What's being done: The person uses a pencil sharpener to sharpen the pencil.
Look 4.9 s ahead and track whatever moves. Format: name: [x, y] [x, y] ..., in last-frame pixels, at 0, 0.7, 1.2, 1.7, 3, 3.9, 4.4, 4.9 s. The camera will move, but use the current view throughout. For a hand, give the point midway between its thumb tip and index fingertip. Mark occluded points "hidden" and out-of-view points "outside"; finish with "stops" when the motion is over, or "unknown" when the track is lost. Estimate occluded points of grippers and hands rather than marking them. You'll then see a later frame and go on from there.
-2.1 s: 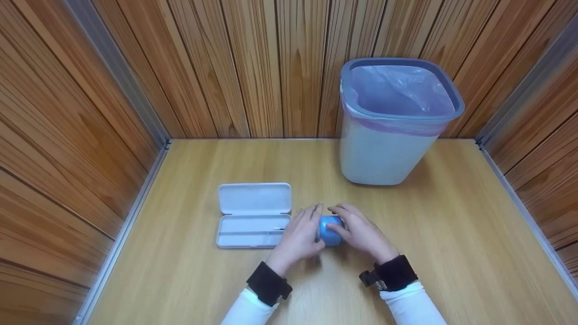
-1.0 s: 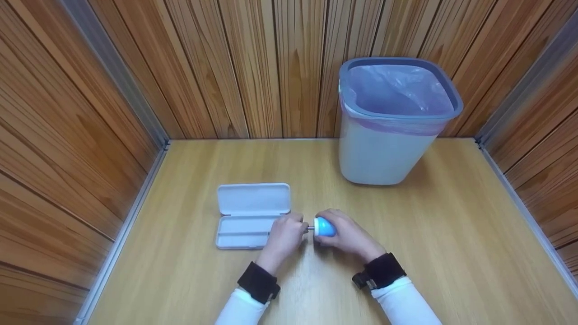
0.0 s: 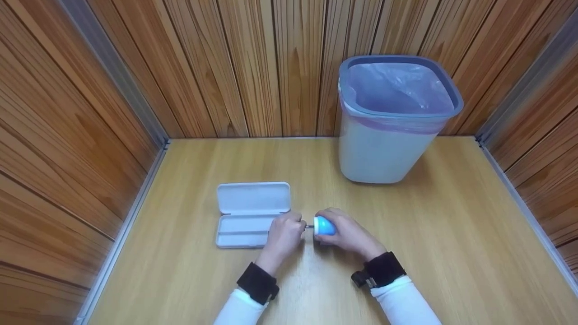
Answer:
dark pencil: [298, 227] [297, 228] [293, 229] [283, 230] [253, 218] [255, 223] stops
left hand: [307, 224] [303, 225] [301, 228] [287, 230] [258, 218] [259, 222] [282, 222] [320, 238]

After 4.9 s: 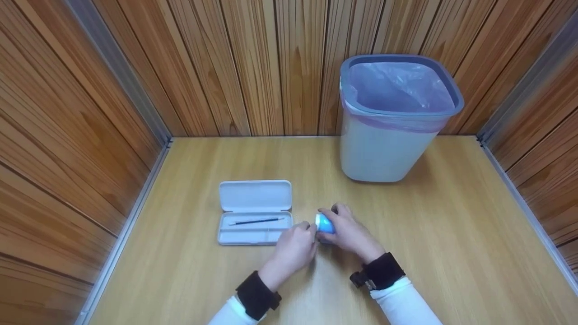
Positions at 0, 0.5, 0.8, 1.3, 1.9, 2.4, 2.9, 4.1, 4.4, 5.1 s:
clear shavings drawer: hidden hidden hidden hidden hidden [341, 234] [341, 234] [341, 234] [345, 234] [370, 200]
left hand: [320, 235] [331, 232] stops
right hand: [321, 222] [332, 219] [342, 219] [346, 221] [337, 237] [337, 237] [337, 237] [338, 237] [341, 238] [381, 202]

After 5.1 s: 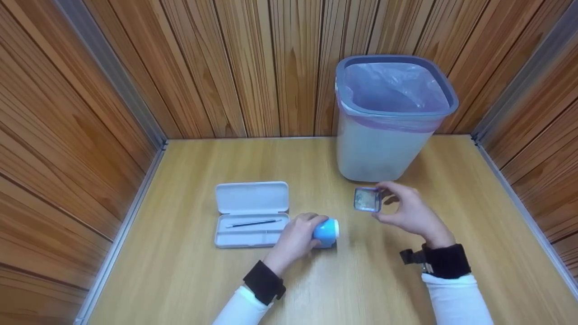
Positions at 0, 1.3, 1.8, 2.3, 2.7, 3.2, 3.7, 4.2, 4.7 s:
clear shavings drawer: [367, 200] [401, 88] [400, 83] [398, 89] [398, 91] [376, 140] [361, 196] [349, 222] [343, 226]
right hand: [378, 203] [411, 90] [405, 80] [402, 89] [407, 92] [388, 143] [370, 198] [358, 223] [352, 227]

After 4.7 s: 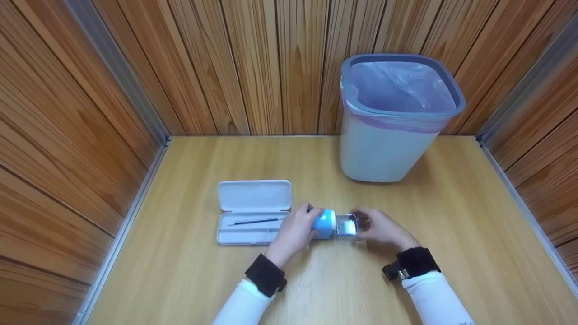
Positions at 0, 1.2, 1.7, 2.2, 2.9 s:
blue pencil sharpener: [322, 223] [324, 223] [325, 223] [325, 222] [324, 211]
left hand: [325, 222] [326, 222] [327, 222] [327, 221] [320, 203]
right hand: [354, 227] [333, 230] [334, 232] [330, 221] [326, 210]

